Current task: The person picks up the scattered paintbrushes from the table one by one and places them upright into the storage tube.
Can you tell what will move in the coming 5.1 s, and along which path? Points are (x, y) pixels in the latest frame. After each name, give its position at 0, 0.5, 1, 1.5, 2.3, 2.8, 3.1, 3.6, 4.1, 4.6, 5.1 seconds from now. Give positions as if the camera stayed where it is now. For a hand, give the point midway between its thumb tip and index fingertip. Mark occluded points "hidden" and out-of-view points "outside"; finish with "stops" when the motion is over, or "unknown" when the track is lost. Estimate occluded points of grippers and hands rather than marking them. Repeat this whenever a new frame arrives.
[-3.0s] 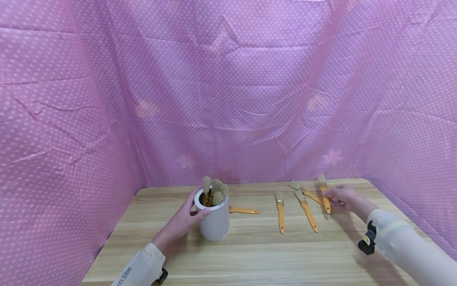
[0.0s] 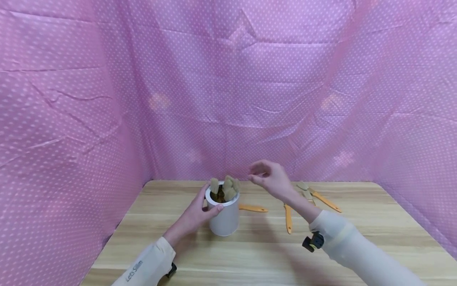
orange-handled paintbrush: (318, 196) (318, 196) (318, 196) (319, 196) (319, 197) (318, 189) (311, 182) (281, 172) (248, 172) (232, 186) (229, 195)
right hand: (246, 174) (289, 177) (318, 191) (316, 195) (317, 198) (316, 193) (308, 186) (277, 179) (245, 178) (229, 191) (229, 194)

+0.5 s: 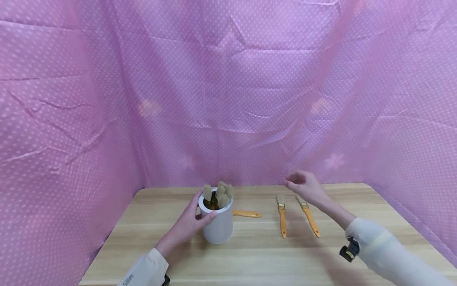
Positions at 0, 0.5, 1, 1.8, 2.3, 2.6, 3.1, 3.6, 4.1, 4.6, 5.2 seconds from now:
orange-handled paintbrush: (311, 199) (311, 199) (311, 199) (311, 200) (310, 192) (303, 185) (272, 177) (239, 178) (223, 193) (220, 202) hidden
right hand: (281, 181) (311, 193) (309, 198) (309, 201) (309, 196) (300, 189) (269, 183) (237, 184) (221, 197) (221, 200) (242, 196)

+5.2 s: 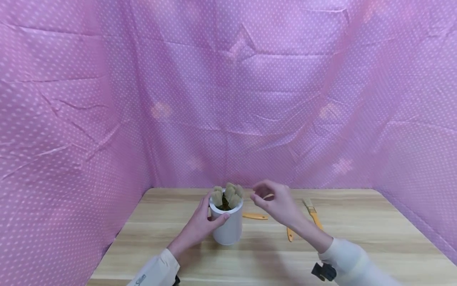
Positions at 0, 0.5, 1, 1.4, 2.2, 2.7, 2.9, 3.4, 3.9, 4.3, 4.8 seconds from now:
orange-handled paintbrush: (315, 216) (315, 216) (315, 216) (319, 223) (318, 216) (306, 207) (293, 202) (258, 187) (237, 175) (223, 190) (216, 204)
right hand: (249, 195) (284, 207) (307, 215) (313, 220) (313, 219) (304, 210) (293, 205) (262, 195) (239, 185) (229, 194) (229, 200)

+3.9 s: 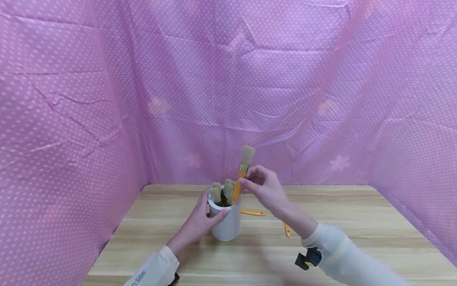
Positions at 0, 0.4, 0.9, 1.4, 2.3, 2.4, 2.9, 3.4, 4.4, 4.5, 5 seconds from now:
orange-handled paintbrush: (241, 175) (227, 188) (220, 203) hidden hidden hidden hidden hidden hidden hidden hidden
orange-handled paintbrush: (287, 229) (287, 229) (287, 229) (287, 229) (287, 229) (289, 222) (286, 222) (288, 217) (264, 191) (261, 189) (243, 182)
right hand: (239, 181) (229, 191) (228, 197) (248, 196) (285, 214) (285, 216) (283, 217) (283, 213) (263, 186) (261, 184) (247, 180)

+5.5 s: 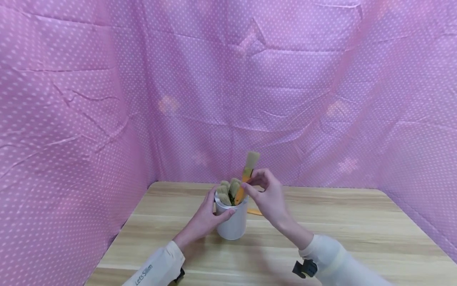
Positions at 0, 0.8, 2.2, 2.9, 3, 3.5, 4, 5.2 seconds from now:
orange-handled paintbrush: (246, 179) (242, 190) (244, 192) (240, 194) (236, 195) hidden hidden hidden
right hand: (243, 182) (236, 193) (243, 193) (239, 192) (237, 194) (243, 198) (255, 195) (257, 212)

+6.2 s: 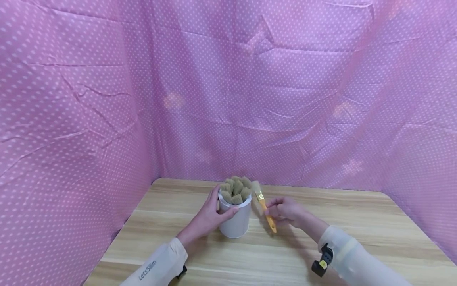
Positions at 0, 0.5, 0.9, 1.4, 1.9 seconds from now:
orange-handled paintbrush: (265, 207) (267, 188) (262, 172) (251, 174) (244, 180)
right hand: (262, 210) (264, 195) (257, 182) (246, 184) (242, 187)

